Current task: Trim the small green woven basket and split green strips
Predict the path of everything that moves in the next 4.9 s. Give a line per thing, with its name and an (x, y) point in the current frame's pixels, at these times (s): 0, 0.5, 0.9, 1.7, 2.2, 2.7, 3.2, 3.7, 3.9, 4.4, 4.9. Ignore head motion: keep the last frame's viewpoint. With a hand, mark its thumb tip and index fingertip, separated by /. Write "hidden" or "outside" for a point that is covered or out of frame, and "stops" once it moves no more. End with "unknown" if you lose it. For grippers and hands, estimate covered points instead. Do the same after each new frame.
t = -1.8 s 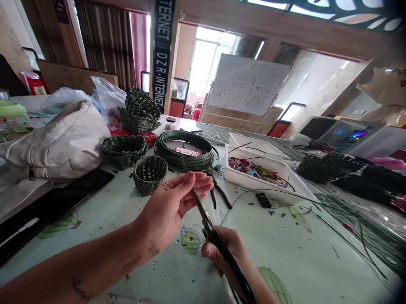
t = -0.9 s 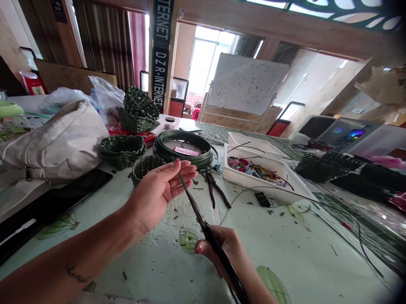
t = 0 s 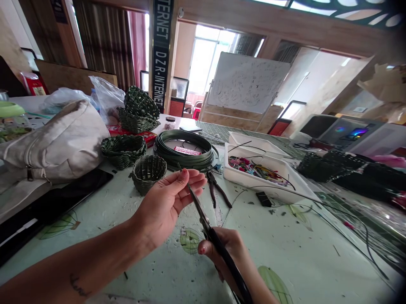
long green strip: (189, 185) (188, 180) (191, 185) (194, 185) (195, 184) (193, 183) (195, 185) (196, 186) (197, 186) (200, 190) (206, 207)
left hand: (190, 171)/(197, 174) (188, 167)/(195, 171) (193, 172)/(201, 175) (198, 172)/(204, 175) (193, 168)/(194, 172) (196, 173)/(191, 178) (198, 177)/(187, 184) (199, 174)/(189, 182) (199, 177)/(188, 183) (203, 184)/(203, 184) (207, 204)/(205, 198)
right hand: (192, 241)/(209, 254) (190, 241)/(213, 249) (192, 239)/(211, 253) (192, 238)/(215, 250) (194, 234)/(217, 245) (193, 234)/(217, 243) (193, 235)/(214, 247) (193, 234)/(216, 246) (194, 232)/(216, 244) (195, 235)/(214, 247) (201, 237)/(216, 248)

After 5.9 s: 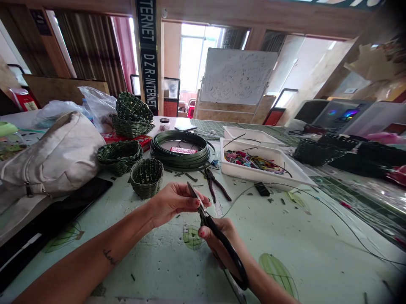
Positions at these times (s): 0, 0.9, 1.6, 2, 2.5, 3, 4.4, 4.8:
black-handled scissors: (211, 225) (213, 223) (208, 206) (211, 209) stops
long green strip: (203, 206) (200, 194) (184, 193) (190, 201) (194, 208) (205, 242) (198, 256) (196, 254)
thin green split strip: (307, 196) (307, 196) (307, 196) outside (397, 282) (291, 154) outside (253, 301)
left hand: (203, 202)/(202, 197) (183, 155)/(179, 154) (140, 150)/(136, 149) (145, 159)/(142, 157) (145, 163)/(143, 160) (172, 178)/(175, 180) (181, 187)/(184, 183) (175, 185)/(177, 182)
right hand: (199, 226)/(215, 243) (202, 234)/(216, 234) (206, 211)/(206, 202) (241, 194)/(239, 192) (305, 216)/(301, 221) (233, 157)/(230, 160) (253, 287)/(234, 287) outside/(230, 280)

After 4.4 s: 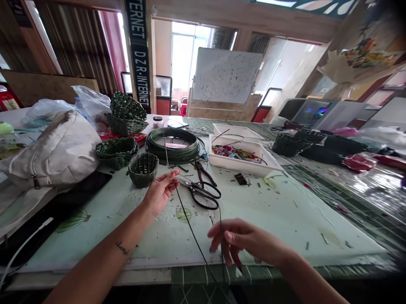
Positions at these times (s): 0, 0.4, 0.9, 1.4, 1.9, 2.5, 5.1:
long green strip: (189, 224) (188, 223) (188, 225) (190, 226) (184, 224) (184, 225) (220, 214)
right hand: (224, 233)/(214, 239) (224, 250)/(213, 239) (239, 246)/(224, 249) (308, 155)/(301, 159) (201, 166)/(194, 154) (178, 186)/(172, 184) (200, 172)/(195, 177)

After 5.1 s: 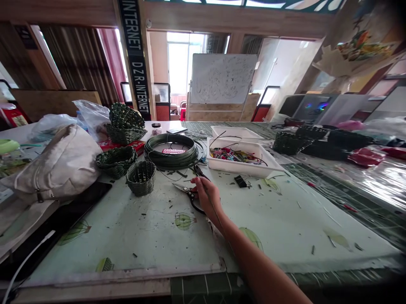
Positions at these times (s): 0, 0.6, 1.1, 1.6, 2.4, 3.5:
long green strip: (217, 218) (230, 215) (225, 228) (232, 224) (230, 216) (213, 226)
black smartphone: (82, 204) (93, 194) (119, 218) (175, 197) (175, 199) (172, 189)
white charging cable: (25, 261) (64, 271) (98, 280) (163, 254) (164, 251) (168, 244)
right hand: (196, 177)/(191, 182) (202, 174)/(194, 183) (176, 206)/(167, 209) (191, 185)/(181, 192) (189, 192)/(182, 192) (173, 223)/(171, 210)

